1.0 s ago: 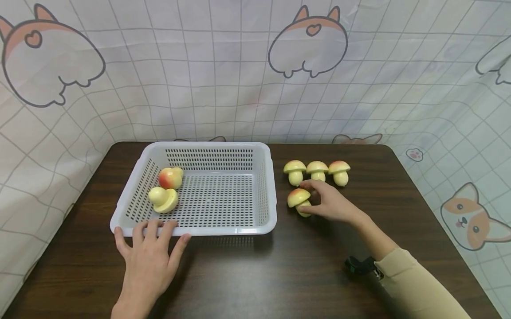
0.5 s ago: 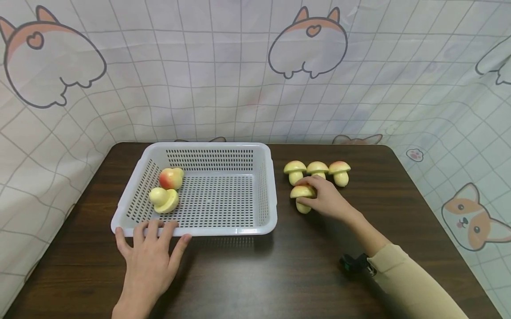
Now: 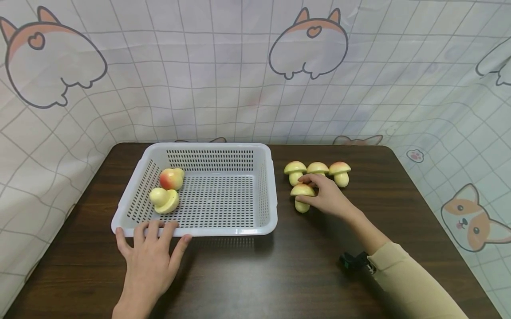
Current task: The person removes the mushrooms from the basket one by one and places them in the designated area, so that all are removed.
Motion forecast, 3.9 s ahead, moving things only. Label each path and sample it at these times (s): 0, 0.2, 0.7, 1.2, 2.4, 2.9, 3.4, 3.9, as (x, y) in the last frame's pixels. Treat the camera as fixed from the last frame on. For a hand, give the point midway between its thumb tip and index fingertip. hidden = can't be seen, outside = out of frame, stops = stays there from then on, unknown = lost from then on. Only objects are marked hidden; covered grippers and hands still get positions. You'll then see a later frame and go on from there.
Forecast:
right hand: (296, 189) (297, 188) (297, 190) (299, 188) (301, 184) (289, 163) (259, 153) (233, 152)

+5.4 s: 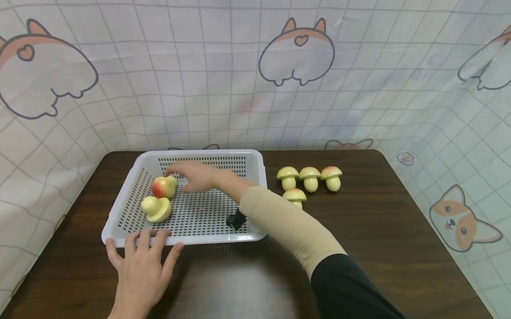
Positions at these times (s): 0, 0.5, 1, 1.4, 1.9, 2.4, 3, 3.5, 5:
yellow toy mushroom with red-tipped cap: (164, 186) (164, 187) (164, 189) (173, 192) (176, 191) (179, 184) (187, 177) (194, 172) (249, 160)
right hand: (177, 182) (177, 185) (171, 187) (174, 190) (175, 191) (178, 185) (181, 179) (187, 172) (240, 155)

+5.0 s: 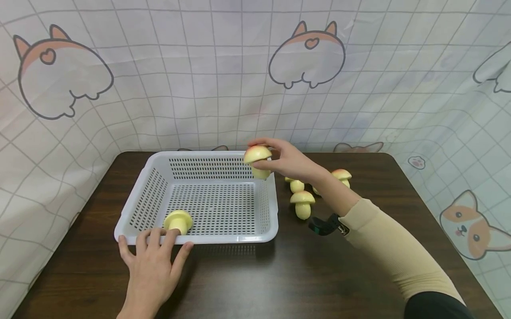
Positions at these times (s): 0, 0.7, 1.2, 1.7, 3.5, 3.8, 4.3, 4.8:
yellow toy mushroom with red-tipped cap: (259, 161) (289, 166) (311, 173) (324, 182) (331, 202) stops
right hand: (250, 156) (281, 160) (301, 166) (315, 175) (321, 194) (321, 194) (323, 194) (326, 192)

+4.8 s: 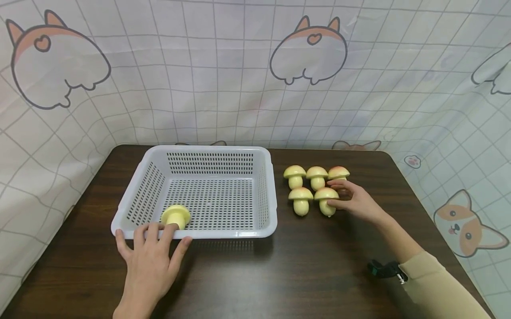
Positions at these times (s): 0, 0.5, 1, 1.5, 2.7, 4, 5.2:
right hand: (324, 190) (327, 177) (308, 159) (284, 156) (234, 174) (200, 208) (201, 214)

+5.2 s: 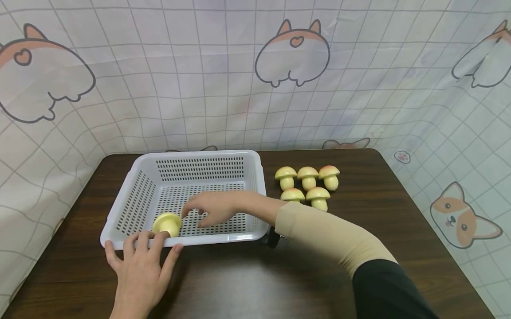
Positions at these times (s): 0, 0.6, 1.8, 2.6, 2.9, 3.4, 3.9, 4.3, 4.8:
yellow toy mushroom with red-tipped cap: (168, 225) (168, 225) (167, 226) (195, 229) (197, 228) (197, 229) (196, 226) (196, 216) (199, 199)
right hand: (192, 219) (197, 216) (180, 210) (193, 228) (195, 228) (198, 231) (194, 225) (193, 216) (193, 200)

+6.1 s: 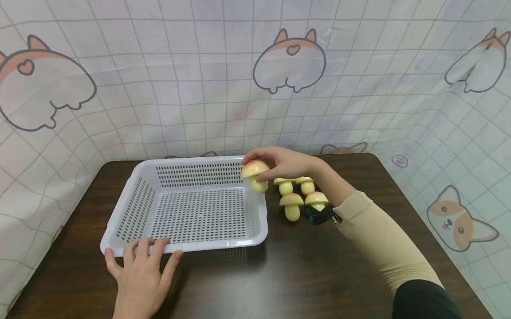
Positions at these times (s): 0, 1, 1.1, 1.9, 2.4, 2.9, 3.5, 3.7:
yellow toy mushroom with red-tipped cap: (256, 175) (297, 175) (302, 177) (328, 187) (342, 195) (345, 200) (343, 204) (342, 203)
right hand: (248, 173) (290, 171) (296, 172) (322, 182) (335, 188) (338, 193) (335, 197) (334, 196)

